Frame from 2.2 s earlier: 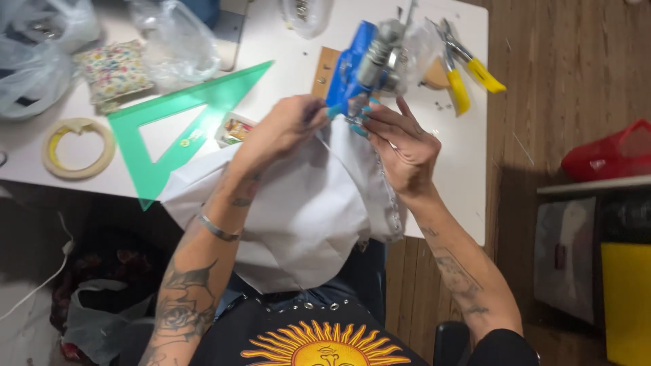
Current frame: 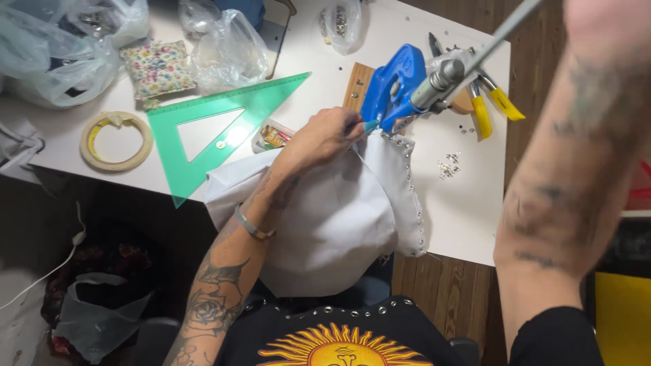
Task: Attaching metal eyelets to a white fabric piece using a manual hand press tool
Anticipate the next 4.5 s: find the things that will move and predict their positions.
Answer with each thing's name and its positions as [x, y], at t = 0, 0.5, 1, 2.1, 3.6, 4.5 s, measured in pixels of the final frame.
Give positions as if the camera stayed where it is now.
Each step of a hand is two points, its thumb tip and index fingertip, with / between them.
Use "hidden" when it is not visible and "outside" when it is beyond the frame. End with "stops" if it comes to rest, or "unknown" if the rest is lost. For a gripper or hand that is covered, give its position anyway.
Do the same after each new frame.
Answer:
white fabric piece with eyelets: [331, 208] [329, 213] [331, 207] [345, 215] [335, 240] [328, 246]
metal lever of the hand press: [494, 45] [474, 160] [489, 41] [474, 56] stops
left hand: [362, 124]/[348, 136] [369, 124]/[354, 136] [366, 123]/[356, 135] [385, 146]/[372, 164] [373, 179]/[359, 198] [368, 180]/[355, 199]
right hand: outside/[605, 9] [564, 316]/[483, 279] [550, 36]/[565, 46] [427, 166]/[425, 185] [450, 160]/[456, 164] [390, 131]/[383, 120]

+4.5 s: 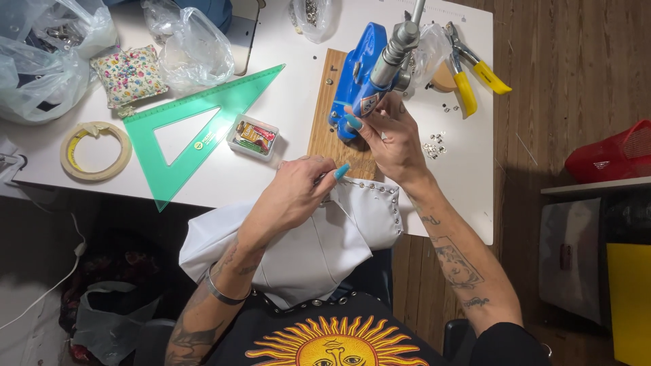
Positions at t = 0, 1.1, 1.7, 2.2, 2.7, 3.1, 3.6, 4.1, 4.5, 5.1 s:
white fabric piece with eyelets: [305, 239] [313, 208] [314, 207] [315, 205] [316, 213] [330, 199] [333, 196] [332, 196] [333, 195] [323, 209]
left hand: [340, 169]/[331, 189] [348, 106]/[335, 125] [350, 108]/[337, 122] [349, 108]/[339, 126] [347, 111]/[342, 127] [349, 111]/[340, 125] [348, 108]/[339, 125] [346, 109]/[339, 126] [349, 110]/[342, 121] [345, 113]/[341, 126]
right hand: [358, 118]/[349, 107] [380, 113]/[379, 126] [372, 122]/[375, 130] [368, 124]/[374, 132] [369, 123]/[375, 129] [430, 123]/[436, 113] [422, 155]/[421, 141] [461, 144]/[452, 128] [460, 213]/[457, 198] [451, 210]/[454, 210]

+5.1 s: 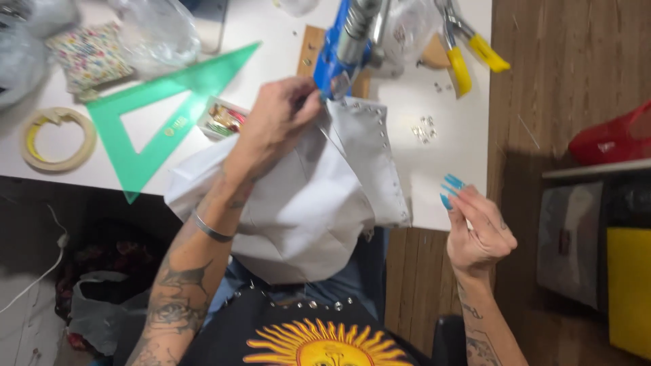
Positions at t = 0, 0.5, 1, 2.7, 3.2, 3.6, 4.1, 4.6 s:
metal lever of the hand press: [381, 20] [381, 20] [381, 20] hidden [366, 66] [370, 120] outside outside
left hand: [321, 93]/[318, 108] [319, 91]/[314, 107] [315, 89]/[311, 109] [306, 96]/[295, 114] [307, 96]/[291, 114] [309, 83]/[300, 109] [304, 84]/[295, 109] [312, 91]/[306, 111]
right hand: [438, 198]/[442, 198] [326, 95]/[332, 100] [335, 106]/[329, 102] unknown

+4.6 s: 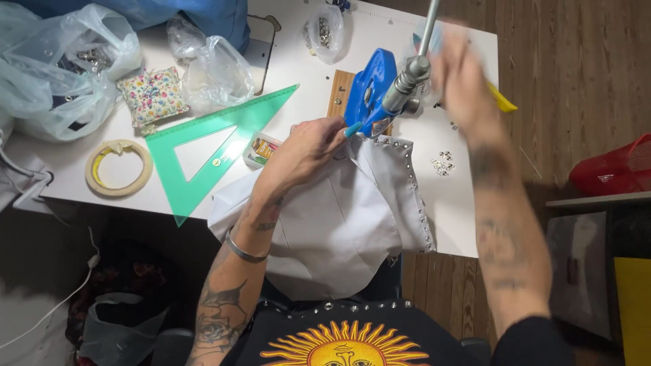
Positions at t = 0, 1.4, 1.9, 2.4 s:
white fabric piece with eyelets: [328, 216] outside [319, 335] [302, 327]
left hand: [350, 130]/[341, 146] outside [241, 261]/[239, 274] [241, 255]/[246, 264]
right hand: [454, 43]/[451, 31] [475, 237]/[472, 235] [420, 280]/[434, 283] [369, 282]/[354, 263]

